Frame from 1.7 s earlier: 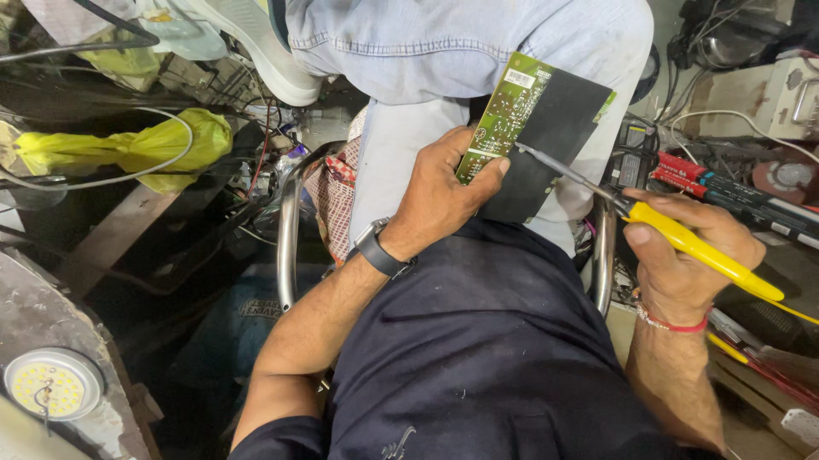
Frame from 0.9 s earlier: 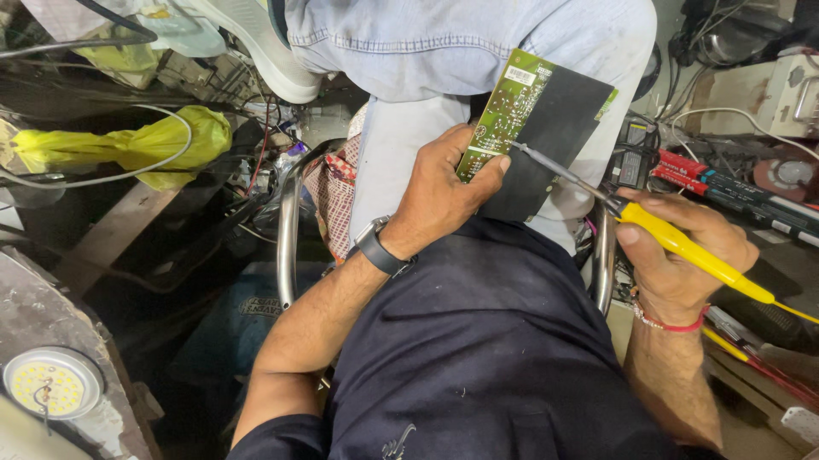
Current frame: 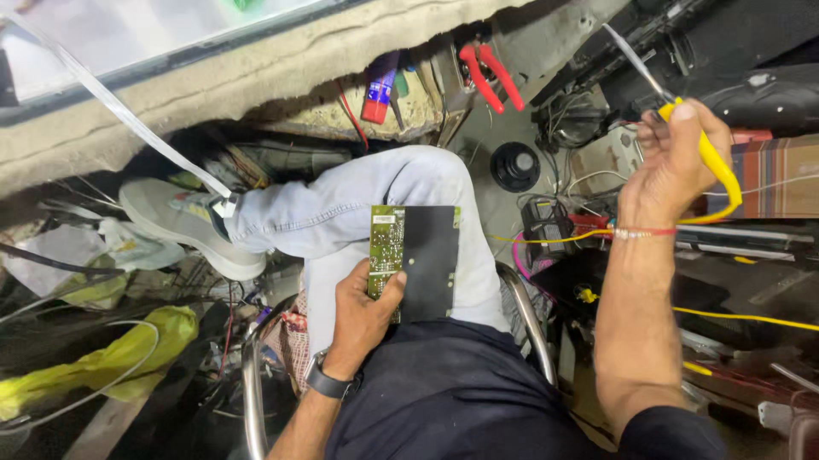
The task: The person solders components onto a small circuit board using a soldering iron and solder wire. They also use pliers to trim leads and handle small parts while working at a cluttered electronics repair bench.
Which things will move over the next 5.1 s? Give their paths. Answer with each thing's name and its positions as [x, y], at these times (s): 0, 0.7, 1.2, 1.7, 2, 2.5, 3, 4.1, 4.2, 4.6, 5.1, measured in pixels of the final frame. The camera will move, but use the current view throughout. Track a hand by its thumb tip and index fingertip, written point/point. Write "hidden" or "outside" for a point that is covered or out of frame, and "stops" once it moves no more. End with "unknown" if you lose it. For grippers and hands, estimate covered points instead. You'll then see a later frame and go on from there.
green and orange circuit board with black sheet: [415, 262] [420, 248] [436, 246] [435, 231] [437, 231] [441, 227] [446, 229] [411, 270] [405, 269] [391, 272] [409, 275]
left hand: [401, 272]/[402, 267] [404, 282]/[398, 260] [414, 288]/[424, 264] [420, 293]/[397, 264] [416, 291]/[384, 261] [421, 289]/[385, 260] [428, 286]/[401, 254] [384, 228]/[396, 218] [386, 228]/[396, 218] [385, 227]/[397, 217] [393, 229]/[414, 221]
right hand: [691, 107]/[694, 103] [540, 139]/[545, 129] [512, 237]/[475, 222] [513, 226]/[478, 213] [515, 224]/[479, 211] [518, 219]/[479, 196] [512, 242]/[501, 196] [476, 251]/[458, 262] [470, 257]/[453, 270] [584, 151]/[548, 150] [593, 94]/[579, 85]

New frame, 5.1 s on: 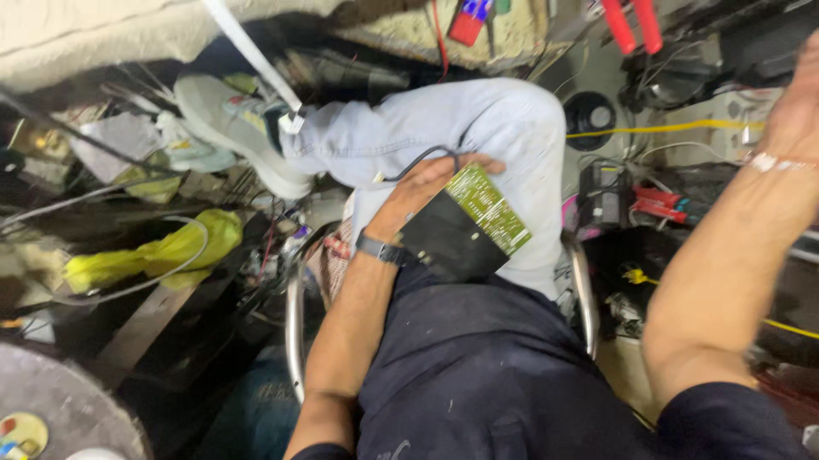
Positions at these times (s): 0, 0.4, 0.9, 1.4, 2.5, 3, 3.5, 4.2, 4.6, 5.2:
green and orange circuit board with black sheet: [466, 227] [472, 226] [468, 243] [450, 219] [447, 215] [447, 215] [445, 214] [443, 217] [446, 216] [454, 212]
yellow-handled soldering iron: hidden outside outside hidden [575, 213] [569, 212] [560, 232] [553, 237] [539, 249] [507, 269]
left hand: [458, 173]/[483, 167] [466, 173]/[486, 172] [460, 189]/[483, 175] [438, 165]/[467, 153] [440, 164]/[465, 152] [438, 163]/[465, 154] [435, 162]/[455, 157] [436, 165]/[462, 157] [436, 165]/[455, 158] [447, 163]/[463, 150]
right hand: [751, 32]/[731, 17] outside outside [724, 109]/[713, 108] [582, 228]/[583, 211] [573, 230]/[578, 211] [550, 241]/[569, 225] [548, 249]/[567, 226] [533, 262]/[542, 255] [495, 291]/[493, 279]

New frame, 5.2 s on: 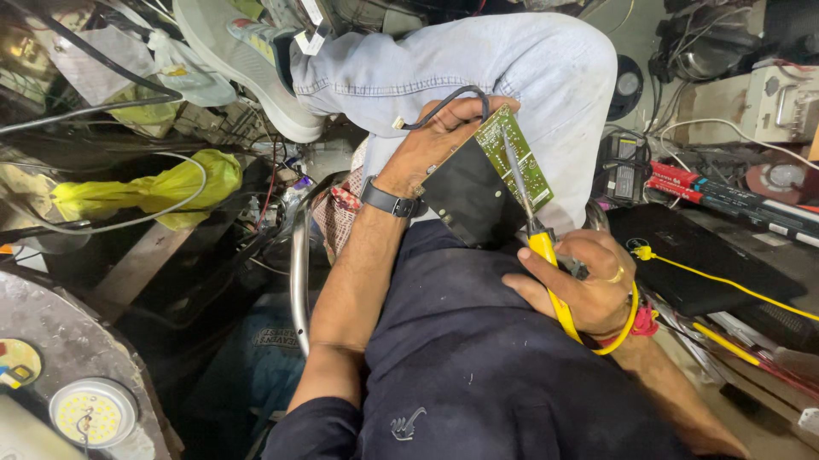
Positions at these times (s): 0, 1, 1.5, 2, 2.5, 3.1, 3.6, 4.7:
green and orange circuit board with black sheet: [488, 179] [470, 171] [478, 177] [486, 182] [495, 192] [504, 194] stops
yellow-handled soldering iron: [543, 245] [588, 248] [678, 154] [656, 110] [680, 58] [723, 44] [699, 68] [702, 84]
left hand: [487, 122]/[508, 110] [453, 119]/[465, 112] [469, 120]/[486, 114] [479, 129]/[499, 131] [496, 138]/[516, 141] [511, 141]/[531, 140] [507, 140]/[522, 140] [502, 142]/[518, 136]
right hand: [524, 268]/[527, 255] [571, 248]/[591, 245] [722, 173]/[682, 159] [695, 102]/[659, 120] [717, 34]/[688, 54] outside/[718, 48] [755, 15]/[704, 68] [768, 38]/[717, 73]

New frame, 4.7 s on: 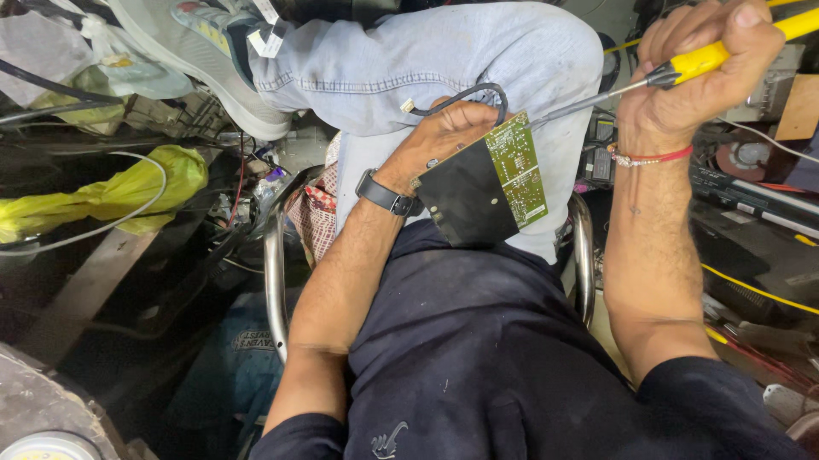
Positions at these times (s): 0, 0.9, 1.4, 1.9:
yellow-handled soldering iron: [688, 64] [658, 38] [674, 49] [660, 39]
left hand: [482, 129]/[499, 122] [490, 128]/[508, 125] [491, 127]/[506, 123] [498, 131]/[514, 134]
right hand: [757, 14]/[703, 51] outside/[656, 37] outside/[674, 41] outside/[662, 38]

